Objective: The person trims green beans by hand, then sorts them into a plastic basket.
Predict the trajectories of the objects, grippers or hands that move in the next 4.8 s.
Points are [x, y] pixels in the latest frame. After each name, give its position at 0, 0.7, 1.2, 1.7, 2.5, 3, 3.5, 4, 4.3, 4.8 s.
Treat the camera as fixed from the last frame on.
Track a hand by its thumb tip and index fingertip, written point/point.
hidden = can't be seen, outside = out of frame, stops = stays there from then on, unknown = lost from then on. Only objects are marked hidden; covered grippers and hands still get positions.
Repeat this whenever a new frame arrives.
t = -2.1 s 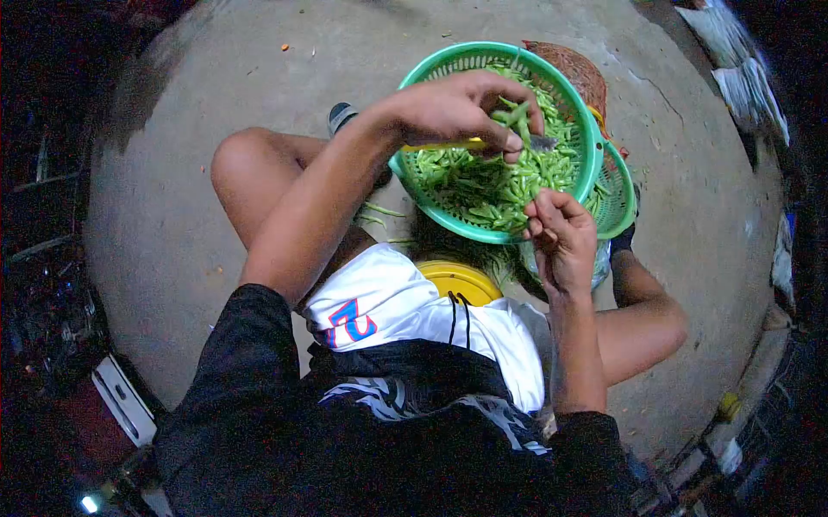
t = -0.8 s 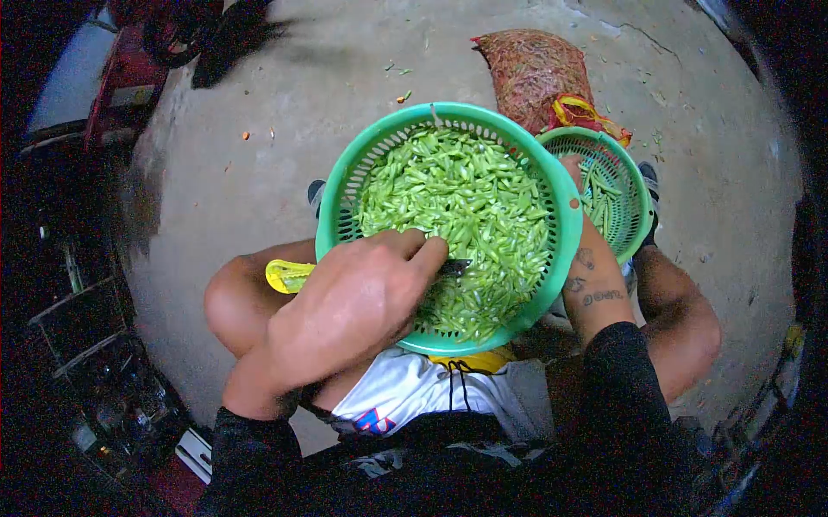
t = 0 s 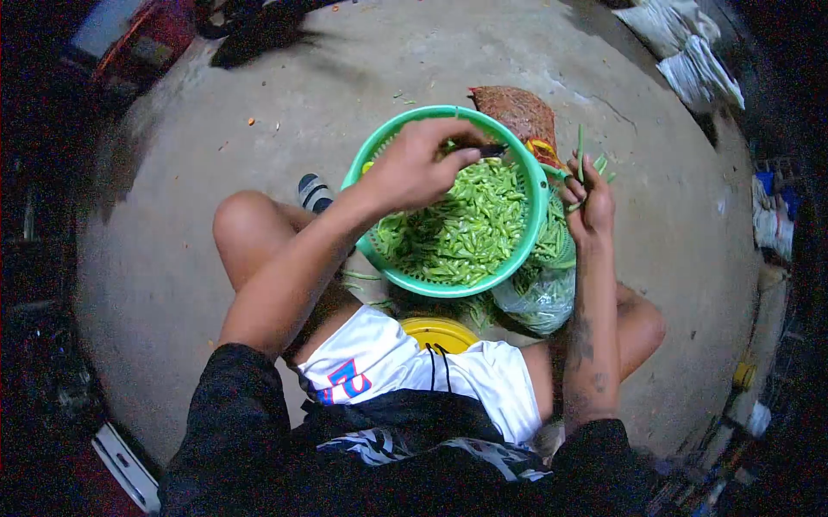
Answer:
yellow-handled knife: [440, 158] [435, 208] [421, 195] [438, 223] [436, 221] [436, 230] [418, 208] [439, 235] [430, 229] [420, 214]
handful of whole green beans: [582, 172] [499, 240] [498, 241] [505, 247] [500, 245] [503, 246] [498, 239] [503, 247] [503, 246] [497, 250]
left hand: [468, 161]/[480, 142] [457, 206]/[470, 193] [444, 194]/[459, 178] [458, 225]/[476, 205] [456, 227]/[473, 205] [462, 235]/[479, 211] [453, 209]/[468, 186] [459, 234]/[481, 215] [459, 236]/[480, 220] [449, 213]/[472, 197]
right hand: [588, 159]/[576, 160] [503, 236]/[493, 239] [501, 238]/[493, 240] [497, 236]/[491, 239] [497, 238]/[486, 240] [495, 238]/[492, 238] [496, 237]/[494, 238] [494, 236]/[491, 235] [497, 235]/[492, 234] [492, 244]/[465, 229]

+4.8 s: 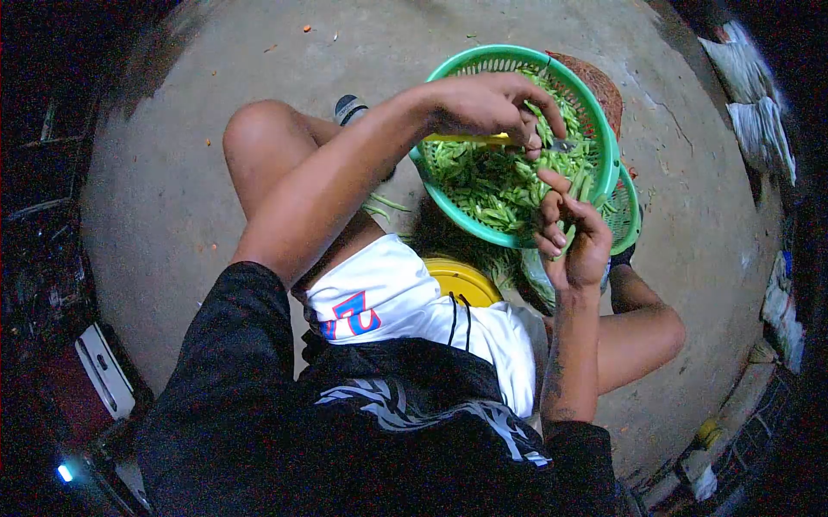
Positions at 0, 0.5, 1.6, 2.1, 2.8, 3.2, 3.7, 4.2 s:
yellow-handled knife: [499, 140] [497, 132] [515, 153] [503, 140] [514, 156] [504, 140] [516, 153] [515, 157]
left hand: [535, 148]/[561, 141] [536, 143]/[558, 135] [538, 164]/[561, 148] [534, 155]/[556, 140] [541, 170]/[563, 152] [537, 154]/[558, 142] [536, 161]/[559, 143] [538, 176]/[566, 163]
right hand: [574, 198]/[545, 172] [579, 189]/[556, 180] [577, 194]/[560, 190] [576, 193]/[556, 187] [577, 191]/[557, 184] [574, 194]/[560, 189] [576, 193]/[564, 190] [573, 198]/[569, 191]

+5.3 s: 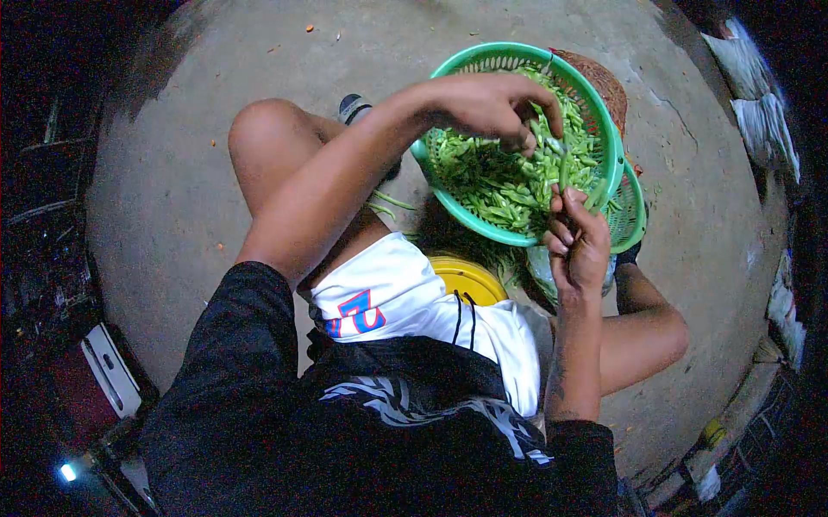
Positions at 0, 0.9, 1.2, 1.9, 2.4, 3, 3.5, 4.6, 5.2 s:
yellow-handled knife: [505, 138] [515, 154] [522, 163] [521, 159] [512, 138] [508, 133] [509, 132] [521, 163] [519, 159]
handful of whole green beans: [573, 194] [582, 208] [586, 210] [581, 205] [577, 204] [566, 202] [562, 193] [566, 210] [567, 209]
left hand: [530, 150]/[554, 137] [539, 159]/[563, 139] [544, 172]/[564, 150] [539, 168]/[565, 149] [538, 150]/[561, 134] [533, 134]/[559, 117] [536, 145]/[552, 132] [543, 174]/[567, 158] [539, 169]/[561, 154]
right hand: [573, 192]/[562, 189] [578, 192]/[577, 188] [579, 187]/[575, 183] [578, 190]/[563, 189] [580, 192]/[565, 187] [585, 185]/[556, 169] [575, 191]/[552, 188] [580, 187]/[563, 186] [577, 187]/[562, 186]

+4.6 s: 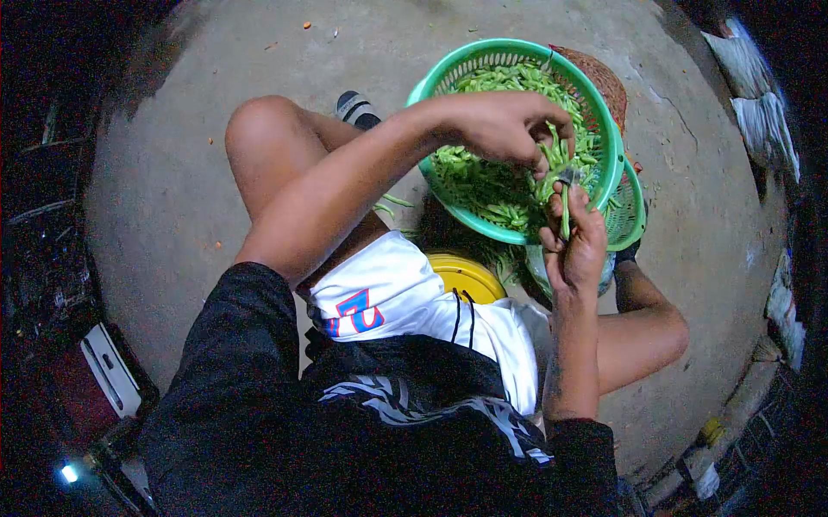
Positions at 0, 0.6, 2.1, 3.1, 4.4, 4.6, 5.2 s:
yellow-handled knife: [520, 162] [517, 158] [518, 163] [517, 162] [523, 164] [515, 148] [504, 125]
handful of whole green beans: [565, 209] [566, 208] [568, 204] [568, 200] [560, 198] [553, 191] [558, 179]
left hand: [542, 173]/[567, 157] [538, 168]/[560, 152] [539, 175]/[563, 164] [540, 173]/[565, 148] [539, 173]/[565, 158] [535, 159]/[558, 146] [529, 135]/[550, 118]
right hand: [579, 187]/[562, 185] [576, 186]/[562, 185] [577, 194]/[562, 188] [578, 191]/[567, 188] [545, 188]/[534, 191] [563, 184]/[541, 183] [568, 194]/[555, 191]

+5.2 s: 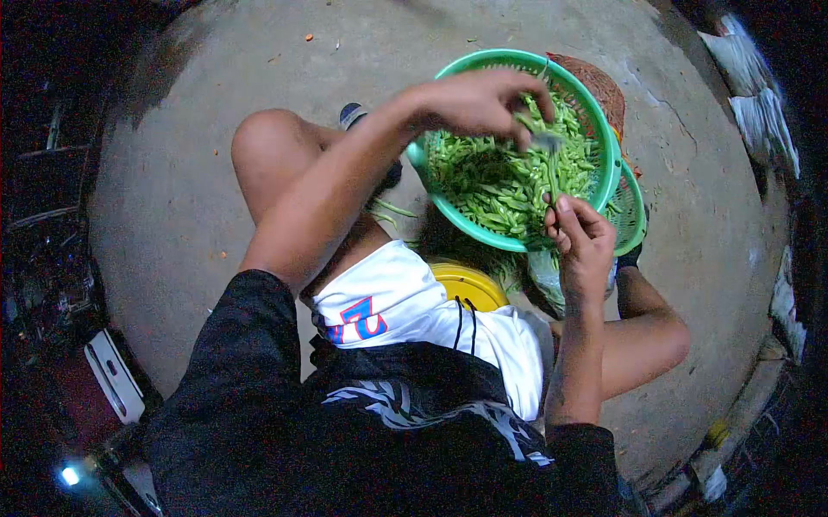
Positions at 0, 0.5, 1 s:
yellow-handled knife: [499, 134] [510, 159] [500, 134]
left hand: [523, 144]/[544, 126] [530, 174]/[553, 160] [528, 147]/[547, 128]

